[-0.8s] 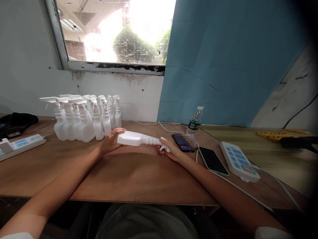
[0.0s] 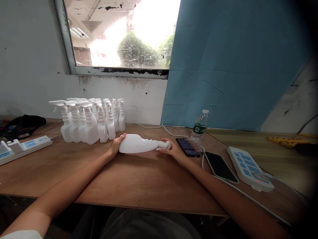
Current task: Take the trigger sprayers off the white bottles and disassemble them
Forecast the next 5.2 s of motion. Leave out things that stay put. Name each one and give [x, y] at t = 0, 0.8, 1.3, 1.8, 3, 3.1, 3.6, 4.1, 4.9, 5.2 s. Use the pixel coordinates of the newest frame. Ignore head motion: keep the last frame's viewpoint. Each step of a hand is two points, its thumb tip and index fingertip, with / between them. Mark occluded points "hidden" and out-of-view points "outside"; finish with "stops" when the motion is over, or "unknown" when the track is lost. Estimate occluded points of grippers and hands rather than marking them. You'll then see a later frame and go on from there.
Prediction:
white plastic bottle: [137, 144] [135, 133] [150, 125] [158, 121] stops
white trigger sprayer head: [166, 145] [180, 143] [175, 146] [181, 144] [148, 149] [148, 149] [148, 149] [148, 149] [144, 142] [141, 142]
thin white dip tube: hidden [170, 126] [167, 130] [174, 122] [173, 148] [173, 149] [179, 154] [169, 126] [178, 151] [178, 151]
left hand: [126, 134]/[129, 141] [128, 134]/[126, 136] [150, 137]/[146, 136] [161, 134]/[155, 132] [150, 156]/[148, 147] [151, 157]/[149, 147] [150, 155]/[149, 148] [151, 155]/[149, 147] [148, 148]/[145, 138] [147, 146]/[143, 140]
right hand: [161, 148]/[161, 142] [181, 136]/[182, 138] [175, 138]/[177, 141] [185, 138]/[185, 141] [154, 153]/[153, 151] [153, 155]/[154, 154] [154, 154]/[158, 158] [173, 132]/[170, 131] [189, 140]/[197, 138] [188, 131]/[186, 128]

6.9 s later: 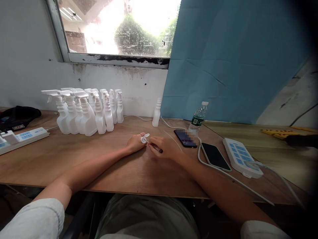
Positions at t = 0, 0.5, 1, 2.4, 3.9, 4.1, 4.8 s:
white trigger sprayer head: [144, 139] [145, 145] [140, 135] [152, 135] stops
small screwdriver: [156, 147] [160, 140] [156, 142] [167, 133] [168, 133] [176, 129] [171, 131]
white plastic bottle: [109, 119] [109, 119] [109, 119] [109, 119] [122, 117] [130, 120] [142, 128]
white trigger sprayer head: [106, 96] [106, 96] [106, 96] [106, 96] [135, 100] [150, 114] [167, 140]
left hand: [147, 142]/[146, 140] [147, 147]/[148, 145] [148, 139]/[143, 138] [145, 138]/[146, 132] [118, 127]/[116, 120] [123, 127]/[123, 118] [129, 131]/[134, 122]
right hand: [152, 145]/[153, 148] [153, 142]/[156, 145] [150, 141]/[149, 144] [162, 129]/[157, 132] [165, 127]/[160, 132] [173, 121]/[167, 130] [161, 129]/[162, 130]

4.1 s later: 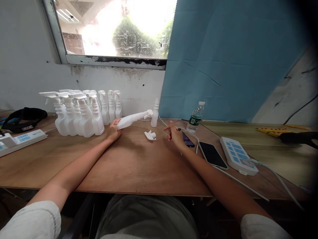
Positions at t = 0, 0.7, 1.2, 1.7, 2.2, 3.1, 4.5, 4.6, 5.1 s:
small screwdriver: [174, 129] [170, 131] [168, 128] [201, 114] [195, 119] [177, 123] [185, 124] [179, 130] [171, 127]
white plastic bottle: [129, 120] [141, 129] [140, 130] [131, 119] [149, 114] stops
white trigger sprayer head: [149, 114] [165, 140] [165, 131] [191, 118] [188, 122] [170, 129] [161, 146] [157, 142] [147, 137]
thin white dip tube: hidden hidden hidden [175, 103] [182, 96] [172, 105] [183, 104] [169, 118] [169, 144]
left hand: [123, 128]/[122, 119] [128, 131]/[133, 122] [130, 135]/[130, 126] [123, 123]/[124, 124] [150, 124]/[145, 122] [144, 124]/[143, 124] [163, 149]/[161, 149] [159, 146]/[157, 142] [151, 141]/[151, 136]
right hand: [172, 121]/[166, 130] [159, 129]/[161, 130] [160, 132]/[163, 132] [186, 118]/[189, 117] [186, 116]/[193, 115] [172, 122]/[174, 119] [181, 125]/[179, 125] [177, 133]/[177, 135] [167, 122]/[162, 126]

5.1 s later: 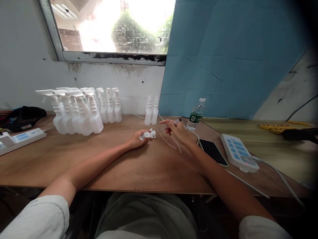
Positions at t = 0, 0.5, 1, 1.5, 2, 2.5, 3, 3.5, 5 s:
small screwdriver: [170, 125] [163, 133] [162, 133] [162, 133] [162, 133] [163, 131] [168, 128] stops
white trigger sprayer head: [146, 135] [144, 134] [145, 136] [146, 141] [143, 134] [143, 134] [142, 134] [139, 135] [139, 135]
small white ring gasket: hidden hidden hidden hidden hidden hidden [159, 130] [157, 139] [157, 139]
left hand: [150, 139]/[150, 133] [150, 137]/[149, 134] [150, 139]/[150, 135] [152, 145]/[151, 143] [150, 138]/[150, 140] [149, 136]/[147, 135] [148, 141]/[144, 128] [141, 130]/[140, 126] [107, 120]/[95, 114]
right hand: [166, 120]/[161, 124] [156, 133]/[155, 133] [154, 133]/[155, 136] [157, 133]/[159, 136] [155, 134]/[149, 134] [157, 129]/[151, 132] [164, 123]/[161, 129] [164, 127]/[162, 133] [164, 128]/[164, 136]

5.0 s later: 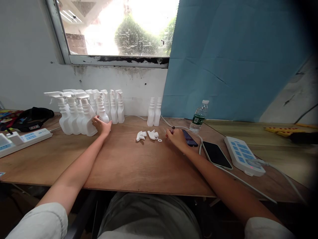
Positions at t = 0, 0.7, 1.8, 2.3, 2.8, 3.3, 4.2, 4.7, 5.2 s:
small screwdriver: [171, 130] [175, 129] [181, 121] [198, 117] [193, 121] [168, 128] [152, 142] [154, 142] hidden
white plastic bottle: [103, 117] [130, 119] [138, 122] [136, 115] [144, 113] stops
white trigger sprayer head: [97, 95] [149, 120] [176, 120] [189, 120] [182, 123] [153, 133] [145, 135] [145, 132] [136, 128]
thin white dip tube: hidden hidden [165, 119] [176, 97] [166, 101] [187, 115] [173, 172] [167, 174] hidden
left hand: [110, 121]/[99, 115] [120, 123]/[122, 114] [130, 128]/[128, 122] [137, 124]/[134, 124] [144, 123]/[141, 122] [147, 134]/[144, 129] [151, 136]/[147, 137] [148, 130]/[144, 133] [142, 129]/[138, 130]
right hand: [167, 130]/[166, 137] [168, 122]/[164, 127] [176, 125]/[174, 127] [184, 120]/[192, 118] [178, 121]/[184, 117] [157, 133]/[161, 131] [149, 145]/[150, 149] [150, 144]/[153, 149] unknown

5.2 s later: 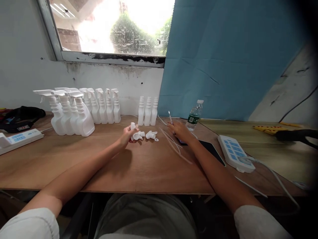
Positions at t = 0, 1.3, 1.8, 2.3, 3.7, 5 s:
small screwdriver: hidden [151, 144] [157, 138] [155, 141] [163, 136] [163, 134]
white trigger sprayer head: [133, 127] [136, 136] [138, 140] [135, 136] [135, 134] [131, 135]
white spray bottle with trigger: [85, 121] [85, 121] [85, 121] [85, 121] [85, 121] [94, 118]
left hand: [139, 128]/[135, 130] [142, 132]/[140, 138] [142, 137]/[140, 138] [139, 132]/[137, 137] [132, 137]/[137, 131] [101, 119]/[92, 114]

